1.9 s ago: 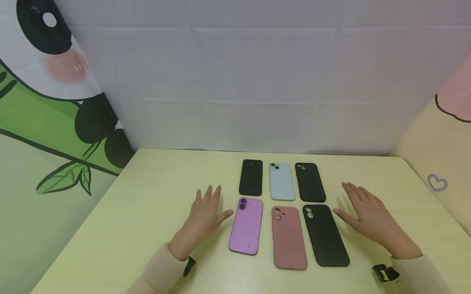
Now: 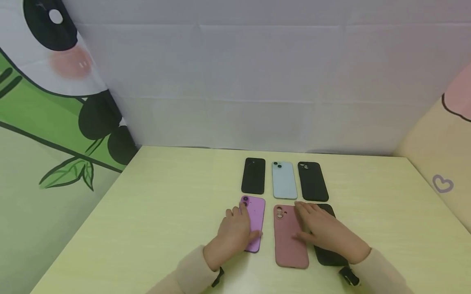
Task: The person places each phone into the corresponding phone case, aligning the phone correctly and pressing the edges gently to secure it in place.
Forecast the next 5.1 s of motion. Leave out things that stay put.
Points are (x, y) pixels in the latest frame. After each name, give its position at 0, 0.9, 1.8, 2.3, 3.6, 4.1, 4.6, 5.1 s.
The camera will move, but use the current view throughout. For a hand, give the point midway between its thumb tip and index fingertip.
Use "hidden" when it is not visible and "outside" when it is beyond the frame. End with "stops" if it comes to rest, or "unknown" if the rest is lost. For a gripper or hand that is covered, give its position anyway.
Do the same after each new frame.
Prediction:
purple phone: (251, 224) (250, 224) (251, 223) (250, 225) (243, 230) (242, 231) (243, 231) (246, 223)
pink phone case: (291, 236) (291, 236) (291, 238) (290, 238) (285, 246) (287, 247) (288, 248) (293, 239)
left hand: (244, 218) (244, 222) (241, 222) (241, 220) (233, 221) (228, 216) (229, 215) (231, 208)
right hand: (288, 217) (285, 222) (285, 222) (284, 221) (275, 230) (282, 224) (286, 222) (292, 212)

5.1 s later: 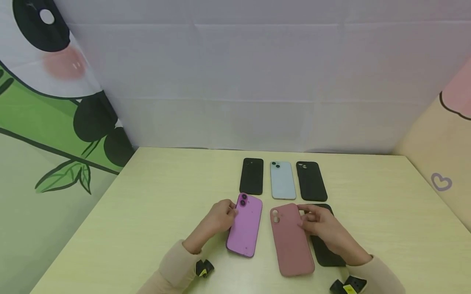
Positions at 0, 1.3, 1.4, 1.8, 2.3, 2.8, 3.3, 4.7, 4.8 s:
purple phone: (244, 225) (257, 208) (258, 208) (257, 212) (258, 212) (254, 213) (252, 214) hidden hidden
pink phone case: (291, 239) (288, 210) (287, 208) (281, 213) (278, 215) (274, 214) (270, 215) (276, 205) (276, 205)
left hand: (229, 209) (240, 196) (241, 197) (240, 200) (242, 200) (244, 201) (246, 202) (259, 194) (261, 194)
right hand: (290, 213) (293, 187) (291, 188) (286, 194) (281, 195) (278, 196) (274, 197) (280, 184) (280, 183)

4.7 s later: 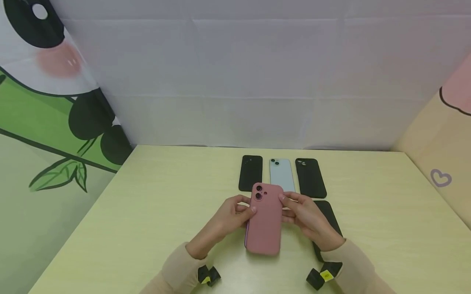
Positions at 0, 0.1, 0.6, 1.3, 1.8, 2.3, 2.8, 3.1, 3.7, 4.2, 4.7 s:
pink phone case: (265, 219) (265, 219) (268, 220) (277, 195) (274, 194) (271, 197) (271, 200) (273, 200) (274, 199) (274, 202) (276, 205)
left hand: (249, 206) (250, 206) (253, 207) (249, 198) (245, 196) (241, 196) (242, 194) (243, 193) (242, 192) (240, 195) (242, 199)
right hand: (271, 197) (272, 196) (275, 198) (291, 185) (289, 182) (286, 183) (285, 178) (288, 178) (288, 178) (287, 179) (291, 181)

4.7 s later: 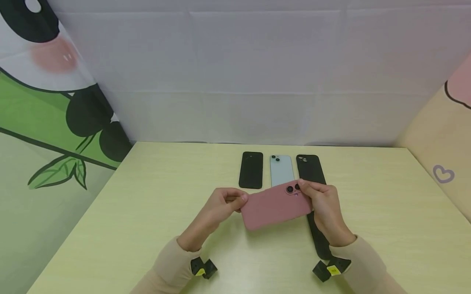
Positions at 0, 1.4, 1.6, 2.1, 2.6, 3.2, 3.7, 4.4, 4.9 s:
pink phone case: (276, 205) (274, 204) (271, 200) (272, 207) (269, 222) (261, 214) (254, 200) (250, 215) (253, 221)
left hand: (242, 198) (248, 205) (247, 202) (251, 211) (253, 206) (243, 199) (235, 188) (228, 189) (233, 194)
right hand: (291, 181) (288, 179) (288, 179) (287, 183) (276, 192) (267, 197) (263, 213) (257, 227) (259, 229)

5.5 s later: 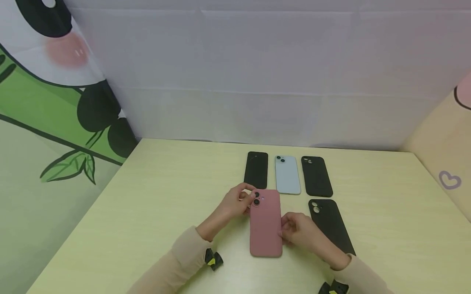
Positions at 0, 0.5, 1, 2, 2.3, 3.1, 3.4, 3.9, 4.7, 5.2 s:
pink phone case: (266, 223) (265, 225) (264, 226) (265, 228) (263, 232) stops
black phone case: (331, 229) (331, 229) (331, 229) (331, 229) (331, 229) (331, 229) (331, 229) (325, 243) (330, 233) (331, 233)
left hand: (249, 193) (249, 202) (247, 205) (248, 202) (245, 188) (244, 173) (248, 173) stops
right hand: (272, 230) (272, 231) (273, 230) (276, 229) (287, 219) (313, 217) (315, 220) (315, 224) (315, 216) (323, 212)

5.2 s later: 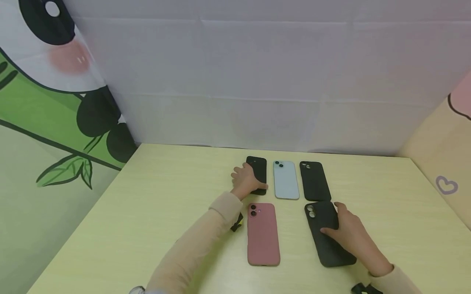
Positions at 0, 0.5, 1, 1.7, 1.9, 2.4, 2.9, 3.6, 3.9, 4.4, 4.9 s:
black phone: (257, 175) (256, 175) (256, 176) (256, 174) (256, 173) (261, 179) (267, 188) (274, 199) (273, 203) (271, 204) (269, 208)
black phone case: (329, 234) (328, 235) (326, 235) (324, 228) (322, 224) (316, 217) (308, 212) (299, 211) (296, 211) (290, 210) (287, 211)
left hand: (250, 176) (239, 172) (236, 172) (238, 171) (238, 170) (242, 173) (249, 183) (258, 194) (260, 196) (263, 200) (265, 201)
right hand: (321, 215) (327, 212) (324, 212) (325, 205) (324, 203) (320, 196) (313, 193) (305, 191) (303, 192) (297, 192) (293, 192)

